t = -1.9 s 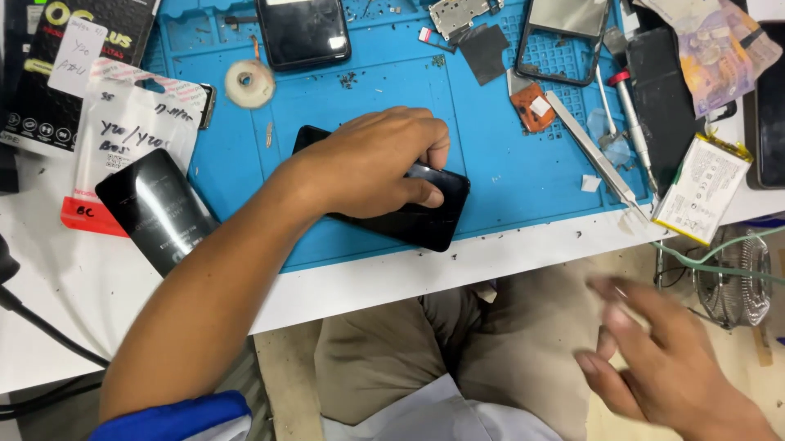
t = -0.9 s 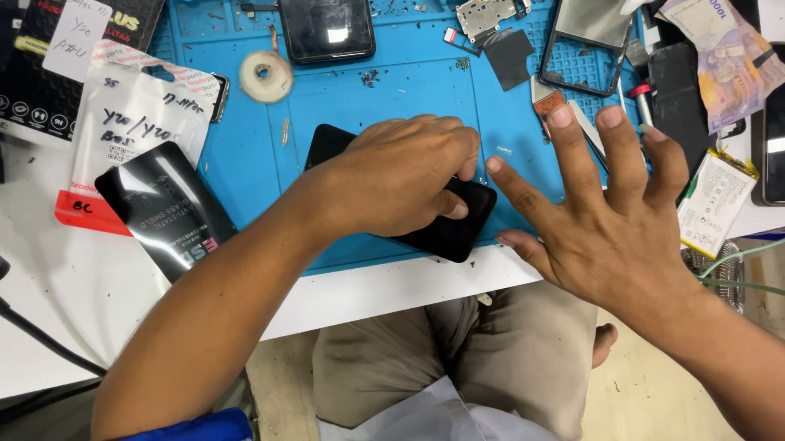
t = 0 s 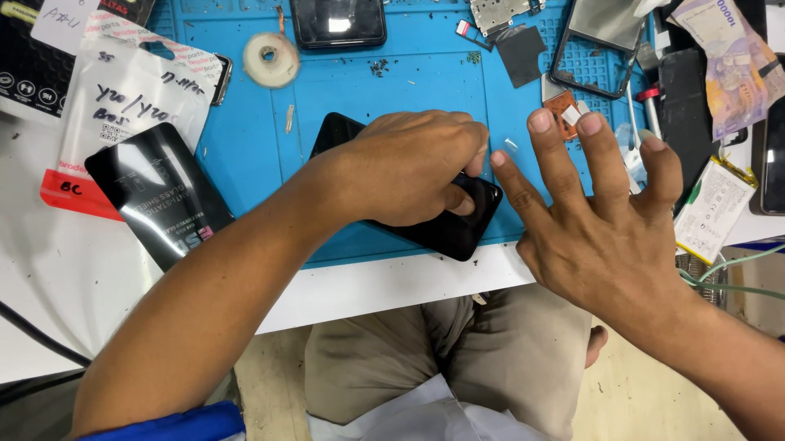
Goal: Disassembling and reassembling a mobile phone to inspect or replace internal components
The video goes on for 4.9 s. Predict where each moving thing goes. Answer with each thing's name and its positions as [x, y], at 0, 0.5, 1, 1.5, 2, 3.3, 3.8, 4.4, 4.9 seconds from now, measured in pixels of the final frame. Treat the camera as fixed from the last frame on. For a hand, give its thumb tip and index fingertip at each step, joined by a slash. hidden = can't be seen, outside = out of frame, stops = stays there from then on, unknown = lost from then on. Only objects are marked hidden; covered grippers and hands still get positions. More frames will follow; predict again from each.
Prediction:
small clear plastic sliver: [512, 143] [524, 164] [537, 187] hidden hidden hidden hidden hidden hidden
right hand: [523, 208]/[495, 148] [528, 205]/[495, 147] [549, 198]/[538, 187] [548, 197]/[526, 168] [552, 183]/[554, 175] [522, 188]/[518, 199] stops

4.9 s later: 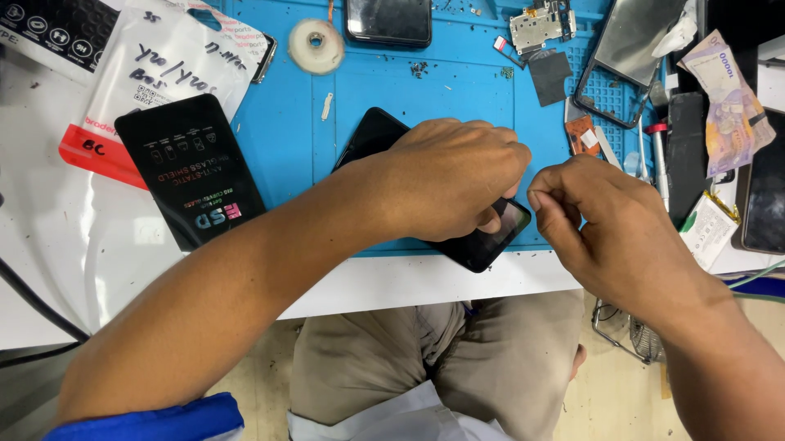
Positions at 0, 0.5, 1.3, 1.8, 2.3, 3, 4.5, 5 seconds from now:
right hand: [545, 201]/[541, 209] [544, 202]/[541, 210] [540, 203]/[535, 213] [537, 203]/[532, 212] [536, 205]/[531, 213] [542, 204]/[542, 220] [516, 213]/[524, 215] [528, 210]/[533, 219]

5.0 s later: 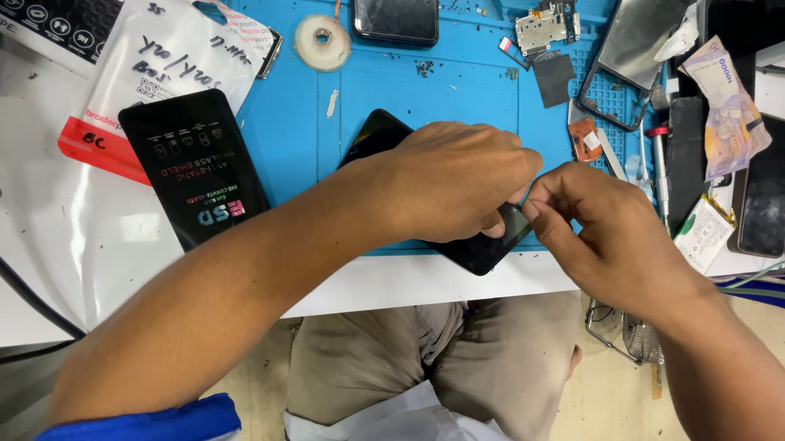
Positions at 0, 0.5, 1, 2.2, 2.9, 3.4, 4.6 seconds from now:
small clear plastic sliver: hidden hidden hidden [589, 233] [600, 210] [599, 210] [592, 230]
left hand: [491, 225]/[496, 201] [491, 229]/[500, 204] [486, 220]/[489, 201] [472, 262]/[512, 185] [469, 265]/[512, 201] [465, 260]/[509, 198] [500, 182]/[482, 193]
right hand: [533, 210]/[537, 219] [564, 200]/[564, 198] [539, 224]/[553, 181] [581, 261]/[600, 214] [595, 270]/[599, 213] [593, 276]/[598, 212] [597, 261]/[597, 211]

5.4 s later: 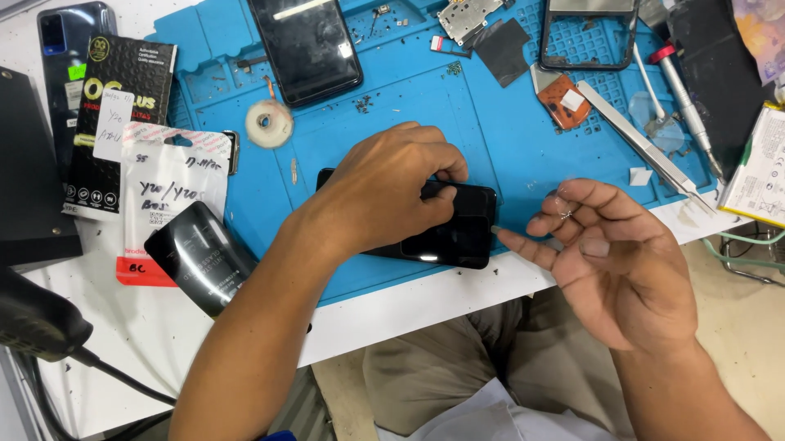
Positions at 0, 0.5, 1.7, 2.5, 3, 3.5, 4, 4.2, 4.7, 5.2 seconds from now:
small clear plastic sliver: [565, 214] [550, 217] [552, 228] [555, 235] [558, 233] [562, 230] [565, 229] [562, 228] [561, 231] hidden
left hand: [443, 192]/[453, 195] [456, 185]/[441, 197] [433, 190]/[436, 206] [485, 203]/[444, 193] [477, 240]/[450, 190] [475, 243]/[453, 192] [466, 222]/[450, 192] [466, 231]/[452, 192] [467, 234]/[451, 194] [455, 227]/[447, 202]
right hand: [584, 246]/[563, 195] [574, 243]/[556, 197] [575, 255]/[557, 208] [579, 269]/[555, 219] [584, 264]/[559, 217] [581, 263]/[558, 215] [583, 264]/[567, 214] [581, 266]/[564, 215] [585, 265]/[568, 215] [594, 260]/[562, 207]

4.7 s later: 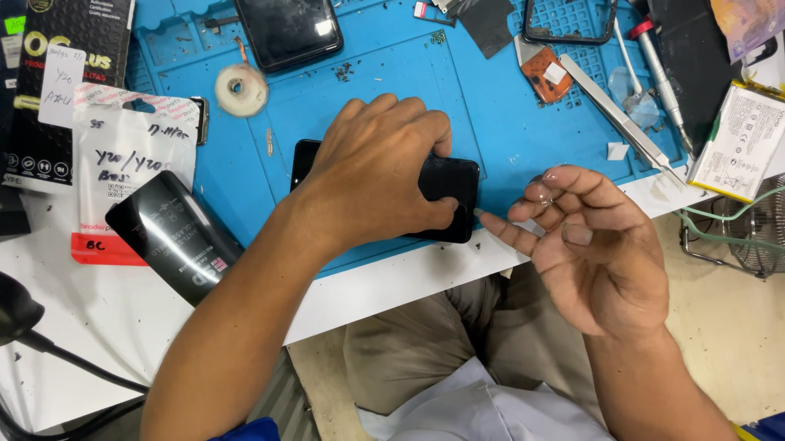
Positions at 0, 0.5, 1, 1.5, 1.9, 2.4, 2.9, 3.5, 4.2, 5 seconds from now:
left hand: [451, 206]/[435, 165] [438, 199]/[430, 173] [439, 195]/[432, 170] [440, 194]/[432, 171] [441, 193]/[432, 172] [446, 196]/[433, 168] [443, 195]/[433, 171] [449, 196]/[434, 171] [449, 195]/[434, 172] [446, 188]/[432, 171]
right hand: [567, 232]/[552, 182] [577, 225]/[547, 172] [575, 230]/[543, 177] [576, 228]/[546, 182] [571, 229]/[542, 186] [571, 226]/[542, 188] [568, 225]/[543, 188] [559, 220]/[543, 193] [554, 221]/[539, 194] [566, 236]/[551, 201]

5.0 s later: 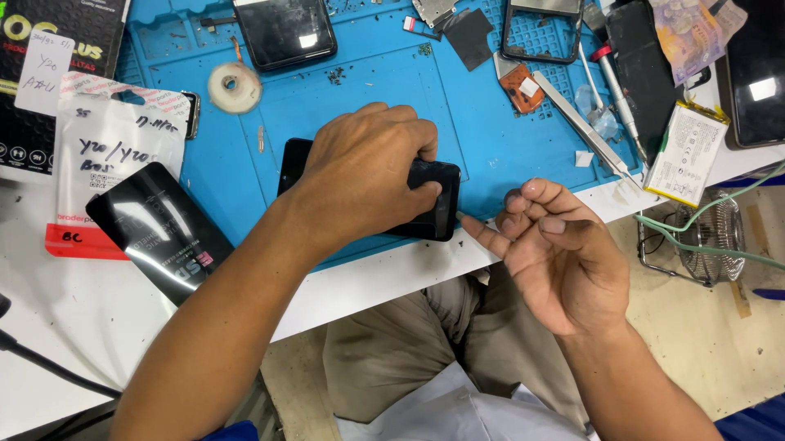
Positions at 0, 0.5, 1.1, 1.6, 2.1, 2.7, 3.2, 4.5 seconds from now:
left hand: [431, 187]/[419, 172] [441, 200]/[422, 164] [445, 175]/[418, 166] [445, 214]/[420, 163] [445, 224]/[420, 162] [442, 167]/[416, 162] [408, 115]/[407, 129] [322, 207]/[327, 156]
right hand: [543, 229]/[529, 197] [544, 228]/[530, 196] [544, 228]/[530, 199] [545, 228]/[529, 198] [544, 230]/[530, 198] [544, 227]/[530, 200] [546, 224]/[540, 209] [599, 318]/[598, 297]

